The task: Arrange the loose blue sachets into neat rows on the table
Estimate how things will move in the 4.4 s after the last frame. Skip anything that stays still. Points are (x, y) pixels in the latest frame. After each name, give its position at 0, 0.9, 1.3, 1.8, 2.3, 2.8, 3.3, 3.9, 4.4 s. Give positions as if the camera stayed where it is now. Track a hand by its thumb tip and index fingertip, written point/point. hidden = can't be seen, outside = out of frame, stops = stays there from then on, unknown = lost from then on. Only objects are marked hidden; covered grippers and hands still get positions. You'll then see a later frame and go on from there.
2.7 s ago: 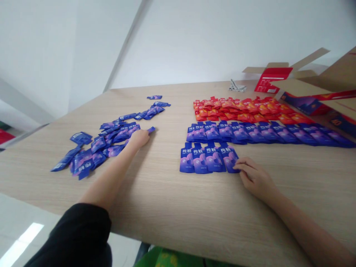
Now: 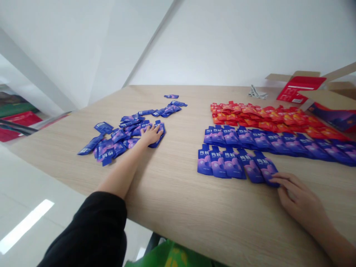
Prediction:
small bunch of blue sachets: (157, 135) (152, 140) (159, 164) (223, 178) (267, 199) (270, 199) (310, 194) (291, 170) (280, 171)
left hand: (162, 132)/(160, 127) (154, 138)/(148, 143) (160, 160)/(156, 163) (217, 174)/(205, 185) (280, 223)/(259, 181) (301, 238)/(274, 193) (315, 215)/(302, 205) (266, 183)/(271, 173) (266, 183)/(272, 173)
right hand: (279, 187)/(270, 182) (286, 192)/(277, 189) (287, 193)/(278, 192) (256, 196)/(249, 186) (271, 189)/(277, 200) (276, 185)/(280, 191) (311, 182)/(298, 168) (283, 157)/(283, 152) (272, 166)/(264, 154)

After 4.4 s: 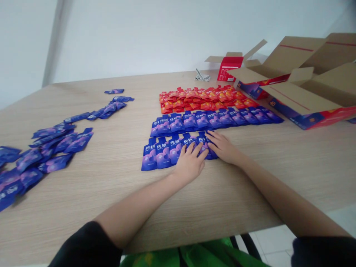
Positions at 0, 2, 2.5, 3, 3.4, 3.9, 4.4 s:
small stack of blue sachets: (111, 109) (116, 118) (119, 133) (114, 125) (113, 118) (175, 152) (181, 145)
left hand: (204, 161)/(208, 150) (120, 115)/(118, 111) (123, 125)/(116, 124) (124, 130)/(120, 127) (113, 121)/(117, 118) (182, 151)/(183, 147) (189, 162)/(195, 163)

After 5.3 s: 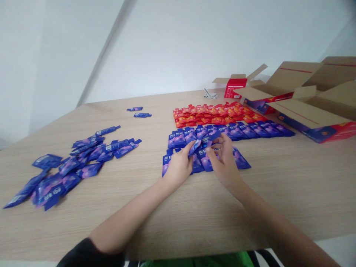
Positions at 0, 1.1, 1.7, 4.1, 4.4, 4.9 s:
small stack of blue sachets: (201, 148) (215, 163) (264, 149) (252, 155) stops
blue sachet: (142, 115) (142, 115) (142, 115) (159, 121) (220, 147) (280, 154)
left hand: (193, 157)/(196, 143) (230, 186)/(228, 174) (238, 165)/(241, 153) (161, 123)/(160, 127) (215, 139)/(213, 152) (272, 170)/(273, 169)
right hand: (207, 147)/(215, 134) (219, 151)/(223, 158) (255, 135)/(256, 135) unknown

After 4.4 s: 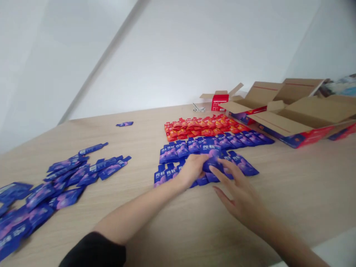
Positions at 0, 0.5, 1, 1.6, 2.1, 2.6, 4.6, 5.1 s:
blue sachet: (211, 159) (266, 161) (252, 162) hidden hidden hidden hidden hidden
left hand: (205, 151)/(204, 165) (260, 178)/(261, 177) (234, 181)/(239, 172) (135, 130)/(134, 125) (134, 134)/(131, 132) (135, 147)/(133, 142) unknown
right hand: (222, 182)/(213, 168) (279, 171)/(266, 163) (267, 175)/(252, 163) (193, 142)/(191, 144) unknown

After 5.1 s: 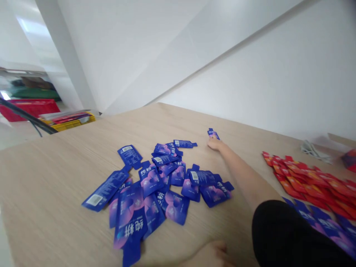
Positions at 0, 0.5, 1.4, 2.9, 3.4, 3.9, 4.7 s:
blue sachet: (214, 135) (223, 168) outside hidden hidden hidden hidden
pair of blue sachets: (211, 187) (211, 187) (211, 187) (211, 187) (214, 171) (247, 185) outside
left hand: outside outside outside (220, 197)/(202, 175) (218, 185)/(209, 171) (254, 187)/(244, 183) unknown
right hand: (206, 144)/(208, 141) (228, 173)/(229, 168) unknown

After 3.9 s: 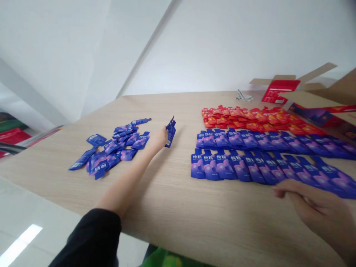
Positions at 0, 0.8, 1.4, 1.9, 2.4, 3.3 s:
pair of blue sachets: (170, 133) (221, 161) (238, 172) (293, 197) outside outside
left hand: (167, 131)/(167, 132) (225, 166)/(230, 166) (257, 203)/(255, 186) (310, 234)/(308, 215) outside outside
right hand: (290, 193)/(278, 197) (234, 171)/(231, 157) (260, 180)/(261, 161) (326, 200)/(323, 186) outside outside/(355, 161)

